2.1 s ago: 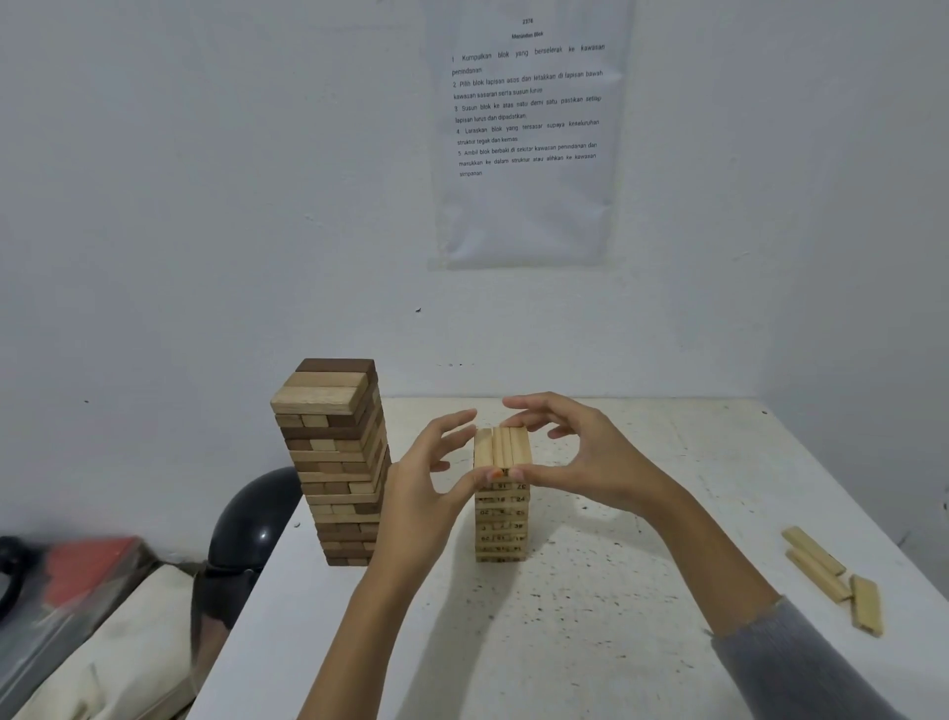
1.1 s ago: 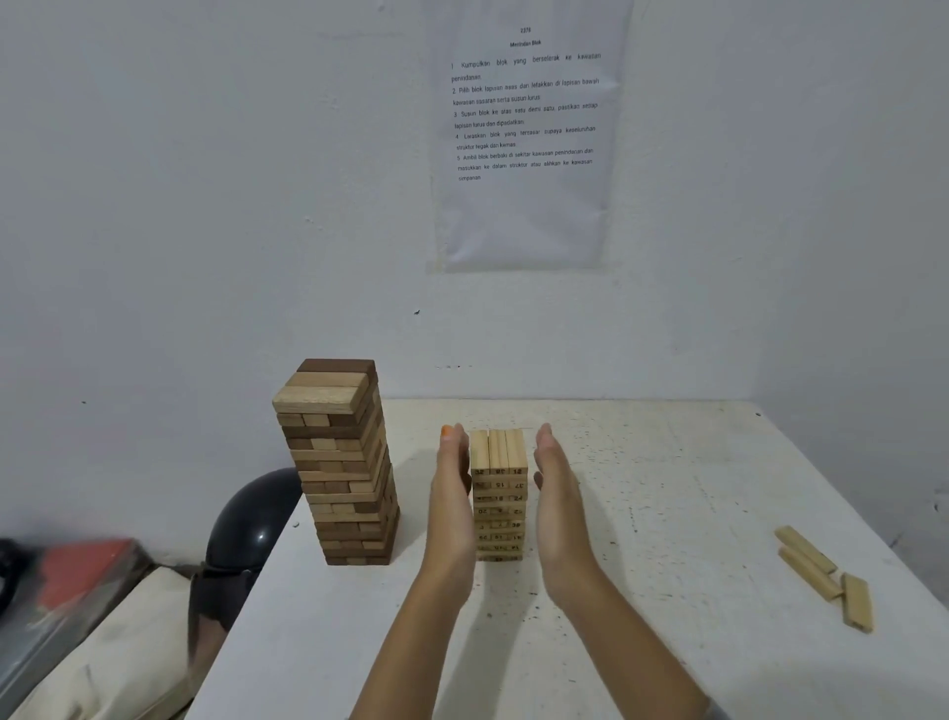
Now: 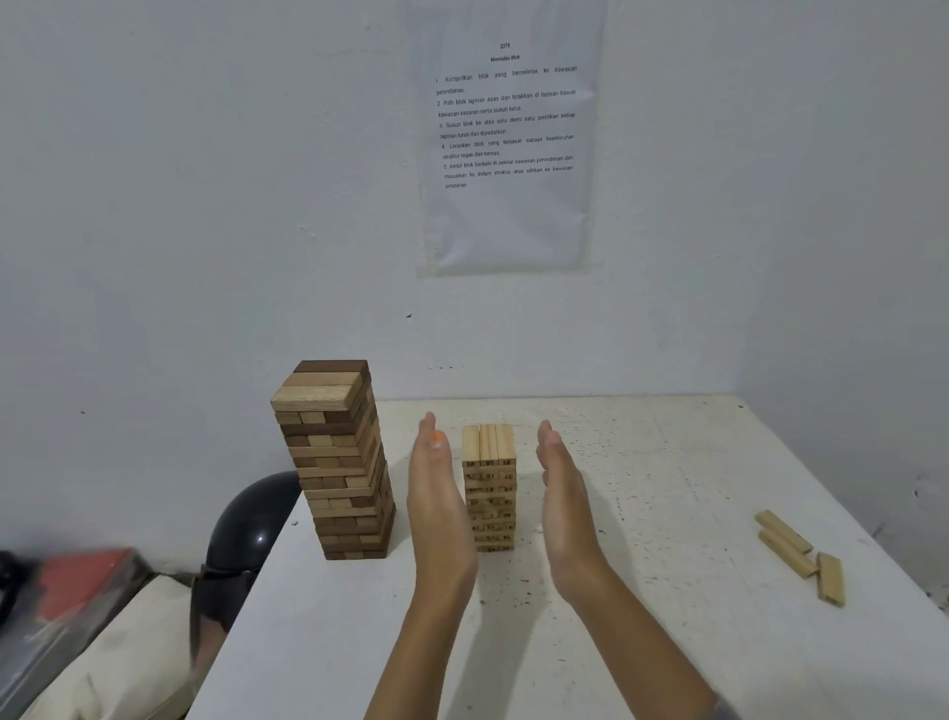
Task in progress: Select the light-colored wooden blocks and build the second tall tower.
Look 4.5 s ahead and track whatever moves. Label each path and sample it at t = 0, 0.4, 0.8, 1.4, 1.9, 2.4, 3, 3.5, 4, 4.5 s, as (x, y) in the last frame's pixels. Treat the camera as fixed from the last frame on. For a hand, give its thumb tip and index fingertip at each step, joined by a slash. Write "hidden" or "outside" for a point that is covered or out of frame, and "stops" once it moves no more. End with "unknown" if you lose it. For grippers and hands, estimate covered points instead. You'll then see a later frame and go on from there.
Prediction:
light wooden block: (784, 531) (784, 531) (784, 531) (784, 531) (783, 531) (744, 546) (616, 636) (576, 661) (580, 657) (578, 652)
light wooden block: (787, 554) (787, 554) (787, 554) (790, 572) (738, 553) (686, 534) (574, 623) (551, 654) (560, 653) (563, 663)
light wooden block: (830, 579) (830, 579) (830, 579) (843, 598) hidden hidden (666, 616) (632, 633) (599, 649) (587, 632)
left hand: (442, 432)/(432, 402) (606, 525)/(625, 499) (746, 577)/(766, 556) (797, 590)/(796, 592) (768, 546)/(771, 561) (690, 526)/(695, 507) (572, 593)/(571, 565) (528, 622)/(539, 600) (538, 652)/(550, 610) (552, 656)/(548, 612)
right hand: (551, 433)/(544, 412) (678, 505)/(673, 473) (830, 571)/(819, 546) (831, 594)/(840, 570) (809, 554)/(818, 532) (761, 555)/(751, 531) (621, 608)/(613, 588) (619, 601)/(591, 580) (601, 642)/(609, 602) (567, 680)/(576, 582)

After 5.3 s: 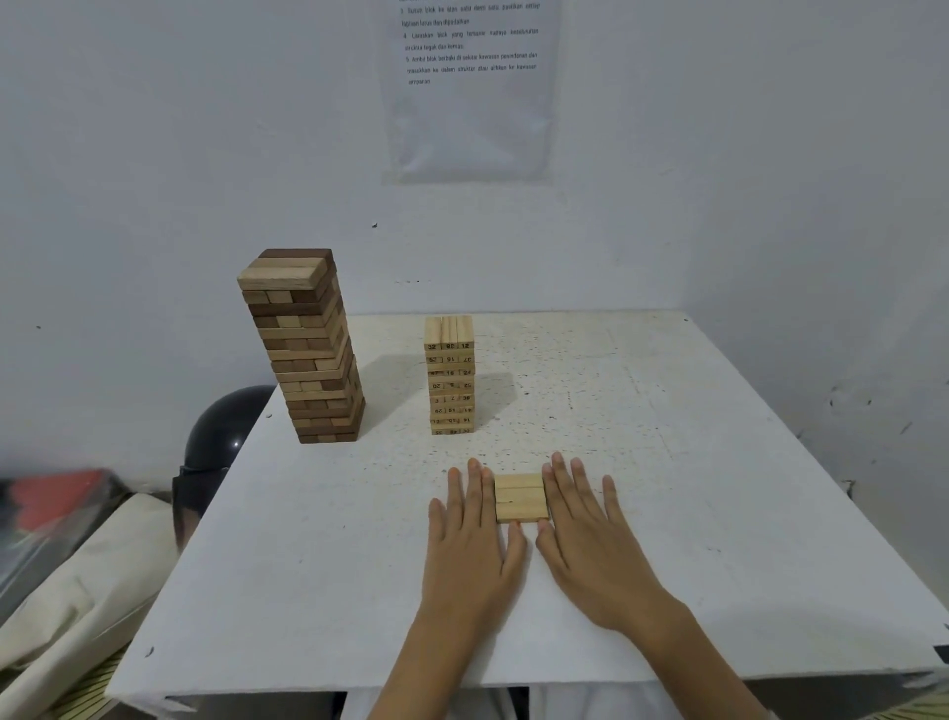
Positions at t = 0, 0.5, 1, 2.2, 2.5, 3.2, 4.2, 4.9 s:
light wooden block: (520, 496) (521, 496) (520, 495) (499, 401) (468, 335) (448, 318) stops
light wooden block: (520, 512) (522, 513) (522, 512) (501, 417) (469, 350) (450, 333) stops
light wooden block: (519, 481) (519, 482) (519, 481) (496, 387) (468, 325) (448, 309) stops
left hand: (513, 527)/(481, 483) (506, 514)/(483, 516) (518, 520)/(511, 468) (489, 425)/(443, 370) (448, 349)/(429, 311) (433, 330)/(420, 292) (415, 309)/(454, 301) (398, 336)/(407, 324)
right hand: (546, 508)/(563, 494) (535, 511)/(561, 508) (538, 521)/(530, 474) (516, 431)/(537, 378) (482, 366)/(505, 321) (461, 341)/(477, 295) (480, 309)/(437, 313) (501, 345)/(489, 332)

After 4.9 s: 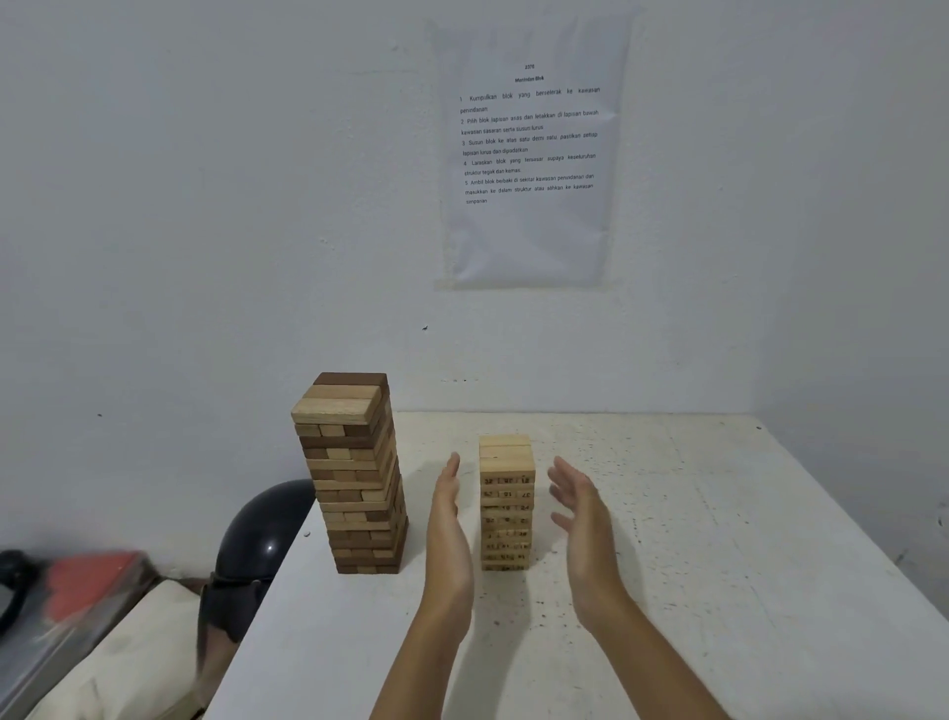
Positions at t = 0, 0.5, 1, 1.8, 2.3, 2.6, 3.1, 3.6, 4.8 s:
light wooden block tower: (507, 503) (507, 503) (508, 502) (511, 498) (555, 471) (590, 452) (613, 425) stops
light wooden block: (506, 453) (506, 452) (507, 452) (510, 449) (556, 424) (591, 406) (617, 381) stops
light wooden block: (507, 466) (508, 465) (509, 465) (512, 460) (557, 436) (592, 417) (619, 392) stops
light wooden block: (504, 441) (505, 440) (505, 440) (508, 437) (555, 414) (590, 397) (614, 374) stops
left hand: (453, 467)/(460, 447) (505, 572)/(511, 536) (489, 564)/(501, 546) (484, 556)/(499, 557) (536, 531)/(546, 515) (568, 505)/(578, 491) (591, 477)/(600, 465) (591, 471)/(589, 459) (363, 577)/(325, 545)
right hand: (563, 477)/(548, 457) (526, 572)/(527, 538) (526, 563)/(515, 541) (528, 560)/(523, 538) (570, 529)/(561, 511) (603, 506)/(598, 489) (624, 474)/(619, 459) (627, 474)/(634, 457) (394, 575)/(404, 535)

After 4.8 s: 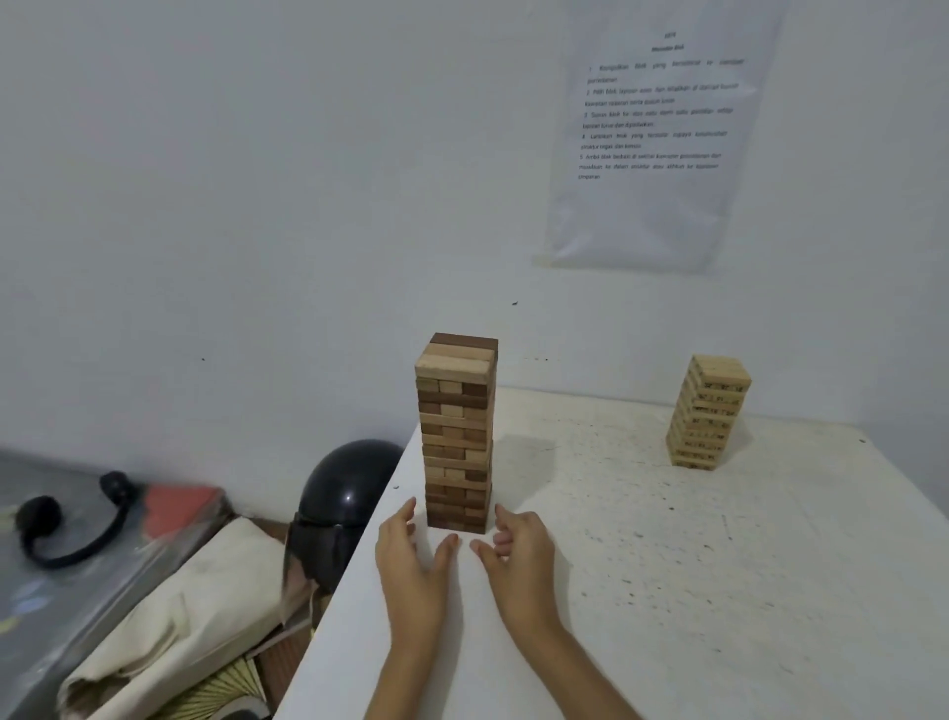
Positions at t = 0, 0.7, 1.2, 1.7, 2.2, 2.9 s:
dark and light brown block tower: (457, 434) (461, 430) (460, 431) (497, 415) (559, 398) (635, 385)
left hand: (453, 532)/(418, 498) (447, 527)/(432, 495) (447, 526)/(436, 496) (482, 508)/(469, 479) (541, 491)/(530, 456) (614, 473)/(599, 440)
right hand: (481, 535)/(491, 499) (466, 525)/(474, 499) (466, 525)/(475, 497) (500, 512)/(510, 481) (555, 489)/(569, 460) (624, 469)/(637, 443)

